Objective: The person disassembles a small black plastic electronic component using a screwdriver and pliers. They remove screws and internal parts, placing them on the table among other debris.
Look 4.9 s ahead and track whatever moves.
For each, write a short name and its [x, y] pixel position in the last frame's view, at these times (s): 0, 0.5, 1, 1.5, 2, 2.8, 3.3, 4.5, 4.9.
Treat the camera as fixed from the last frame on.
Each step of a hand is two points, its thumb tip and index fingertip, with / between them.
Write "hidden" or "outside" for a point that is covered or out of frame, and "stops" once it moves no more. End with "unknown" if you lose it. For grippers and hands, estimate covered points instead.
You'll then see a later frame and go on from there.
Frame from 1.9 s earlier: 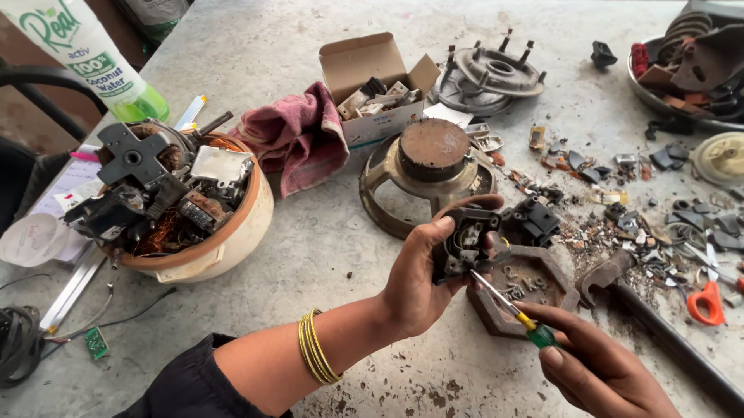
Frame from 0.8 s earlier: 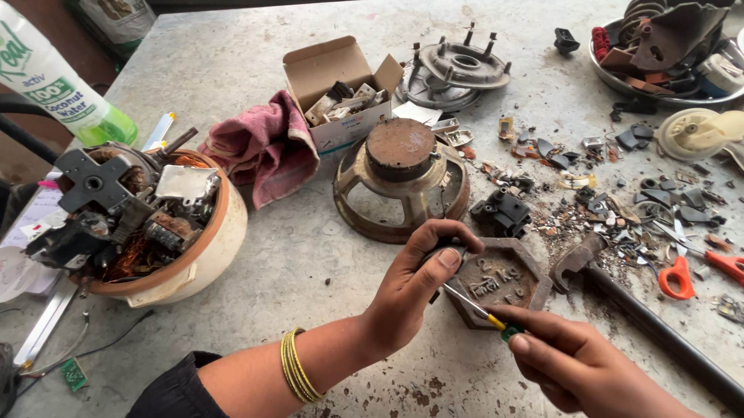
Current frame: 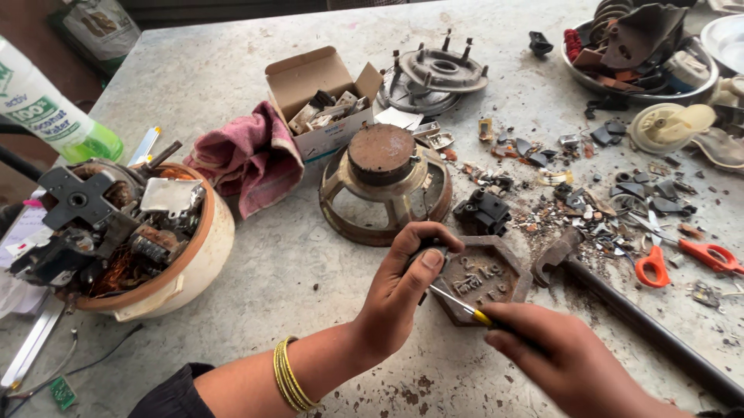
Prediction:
black plastic electrical component: [430, 260] [435, 256] [438, 250] [439, 252] [438, 255] [438, 253] [428, 256] [446, 267] [459, 281]
green-handled screwdriver: [488, 320] [498, 306] [503, 290] [508, 292] [501, 296] [503, 279] [492, 303] [520, 303] [496, 326]
rusty hexagonal iron weight: [479, 279] [479, 279] [479, 279] [479, 279] [479, 279] [457, 300] [452, 311] stops
left hand: [433, 256]/[450, 243] [433, 249]/[451, 233] [437, 237]/[454, 219] [432, 239]/[451, 219] [428, 242]/[449, 224] [419, 231]/[453, 219] [409, 227]/[445, 216] [435, 250]/[466, 234] [447, 260]/[481, 245]
right hand: [496, 331]/[486, 299] [504, 328]/[499, 294] [518, 315]/[511, 283] [510, 310]/[515, 283] [497, 317]/[507, 286] [501, 298]/[503, 278] [497, 322]/[487, 291] [512, 307]/[521, 291] [465, 312]/[468, 292]

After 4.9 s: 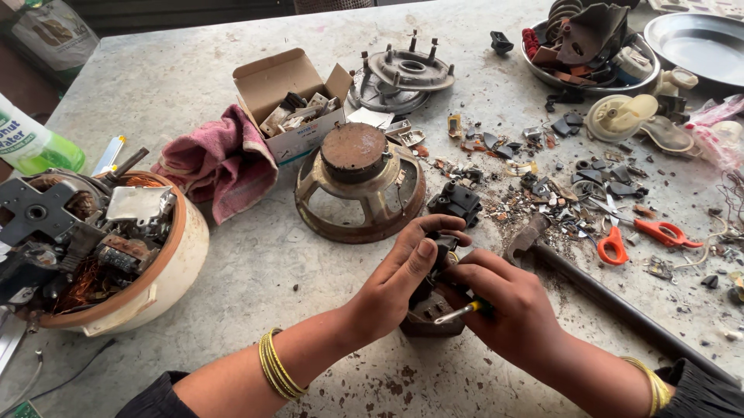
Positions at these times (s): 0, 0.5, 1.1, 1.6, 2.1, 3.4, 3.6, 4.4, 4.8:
black plastic electrical component: [437, 261] [429, 252] [424, 251] [399, 231] [409, 238] [410, 238] [411, 239] [413, 244] [415, 250]
green-handled screwdriver: [477, 305] [478, 305] [498, 296] [482, 275] [464, 291] [465, 293] [464, 293] [468, 300] [466, 300]
left hand: [424, 240]/[457, 225] [415, 227]/[448, 213] [405, 219]/[445, 213] [369, 197]/[416, 193] [398, 219]/[425, 199] [403, 232]/[424, 209] [409, 239]/[426, 212] [402, 240]/[428, 218] [406, 242]/[428, 230]
right hand: [446, 295]/[447, 274] [450, 292]/[448, 264] [461, 285]/[454, 263] [490, 303]/[478, 265] [475, 316]/[450, 270] [481, 310]/[457, 282] [482, 310]/[453, 283] [483, 321]/[458, 288] [468, 320]/[450, 279]

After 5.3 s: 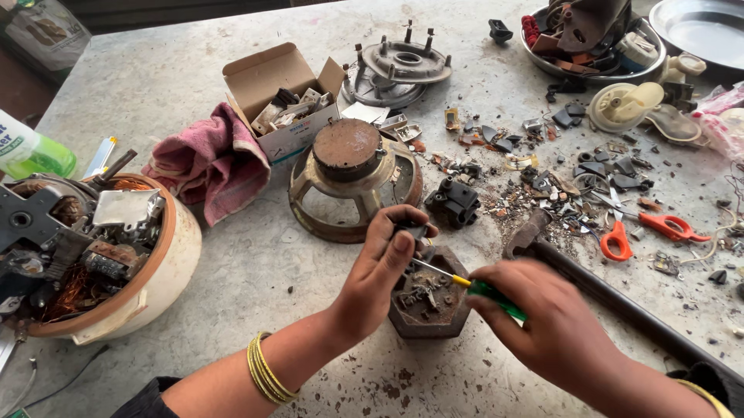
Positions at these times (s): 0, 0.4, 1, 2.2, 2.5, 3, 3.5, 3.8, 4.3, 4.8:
black plastic electrical component: [409, 242] [411, 242] [412, 249] [412, 251] [413, 254] [416, 265] [419, 268] [414, 261] [400, 255] [408, 254]
green-handled screwdriver: [472, 286] [475, 285] [476, 290] [480, 284] [478, 289] [477, 291] [478, 306] [479, 311] [476, 279] [471, 289]
left hand: [402, 233]/[424, 219] [401, 238]/[424, 222] [405, 246]/[426, 226] [412, 250]/[433, 226] [425, 262]/[440, 227] [442, 287]/[451, 235] [440, 289]/[452, 235] [426, 275]/[441, 225] [373, 214]/[421, 206] [393, 240]/[428, 217]
right hand: [479, 304]/[482, 281] [483, 306]/[489, 284] [476, 311]/[483, 287] [485, 307]/[482, 282] [487, 309]/[481, 282] [490, 314]/[481, 287] [488, 329]/[477, 301] [487, 333]/[477, 306] [483, 307]/[473, 272] [481, 301]/[467, 283]

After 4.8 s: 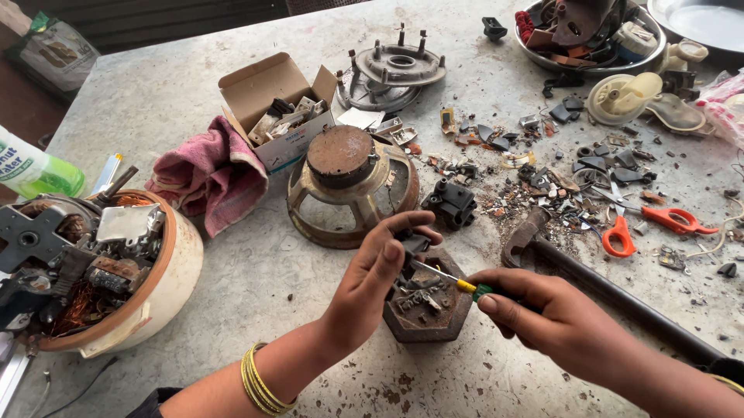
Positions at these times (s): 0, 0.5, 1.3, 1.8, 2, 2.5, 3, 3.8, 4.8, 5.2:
black plastic electrical component: [407, 258] [406, 258] [407, 261] [398, 261] [395, 260] [409, 270] [416, 293] [415, 251] [410, 262] [426, 277]
green-handled screwdriver: [475, 290] [467, 281] [474, 284] [478, 275] [474, 274] [472, 281] [486, 294] [521, 257] [476, 294] [480, 305]
left hand: [390, 244]/[426, 219] [386, 237]/[425, 223] [388, 237]/[426, 220] [370, 219]/[421, 213] [368, 218]/[425, 218] [378, 226]/[429, 225] [391, 238]/[451, 250] [376, 229]/[416, 197] [408, 251]/[437, 213] [424, 260]/[452, 227]
right hand: [485, 302]/[471, 285] [477, 305]/[472, 260] [480, 308]/[477, 270] [484, 300]/[480, 263] [475, 299]/[468, 262] [479, 305]/[473, 270] [487, 311]/[475, 281] [521, 283]/[525, 246] [499, 320]/[473, 279] [489, 330]/[471, 291]

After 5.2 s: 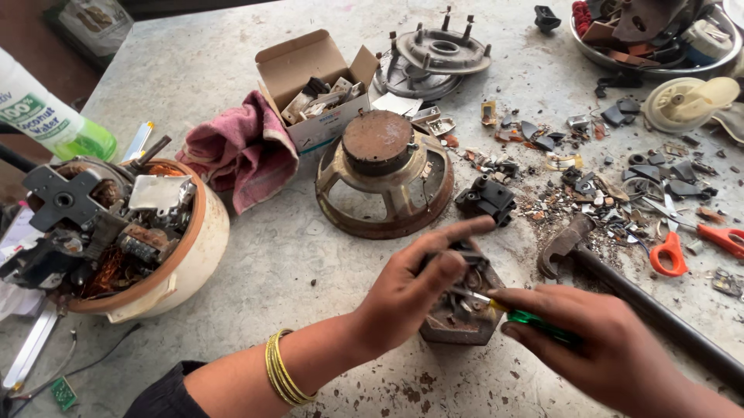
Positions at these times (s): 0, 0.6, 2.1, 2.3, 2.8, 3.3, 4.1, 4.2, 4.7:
black plastic electrical component: [456, 276] [453, 283] [472, 283] [480, 288] [482, 275] [487, 277] [465, 265] [463, 259] [443, 256]
green-handled screwdriver: [507, 310] [518, 305] [534, 321] [538, 335] [590, 298] [537, 282] [561, 262] [562, 262] [580, 269]
left hand: [458, 258]/[488, 225] [418, 216]/[493, 222] [474, 266]/[489, 234] [466, 268]/[487, 246] [450, 251]/[487, 240] [500, 309]/[490, 240] [453, 253]/[483, 231] [448, 236]/[480, 223] [426, 219]/[466, 216]
right hand: [514, 337]/[498, 294] [538, 313]/[514, 294] [505, 337]/[500, 292] [498, 340]/[507, 311] [539, 314]/[556, 297] [522, 307]/[523, 253] [537, 284]/[527, 253] [539, 283]/[531, 242] [564, 293]/[551, 261]

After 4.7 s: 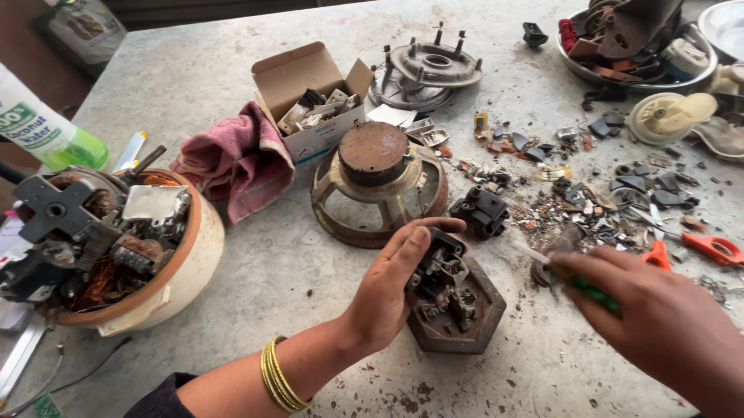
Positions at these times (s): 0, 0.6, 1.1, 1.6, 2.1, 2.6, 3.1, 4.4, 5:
black plastic electrical component: [437, 265] [439, 265] [439, 257] [438, 253] [441, 267] [445, 279] [438, 292] [453, 296] [455, 295]
green-handled screwdriver: [570, 276] [524, 341] stops
orange-handled scissors: [666, 237] [666, 237] [692, 254] outside [547, 276] [517, 287] [510, 303] [499, 322] [506, 319]
left hand: [420, 229]/[459, 225] [418, 230]/[454, 229] [418, 221]/[458, 223] [413, 216]/[455, 222] [408, 216]/[463, 242] [419, 223]/[473, 254] [431, 230]/[475, 270] [444, 237]/[489, 284] [457, 247]/[496, 272]
right hand: [554, 300]/[542, 269] [701, 245]/[711, 231] [656, 251]/[680, 207] [705, 250]/[713, 188] [555, 294]/[549, 245] [529, 297]/[513, 250] [523, 314]/[518, 278] [526, 332]/[511, 287] [524, 343]/[509, 291]

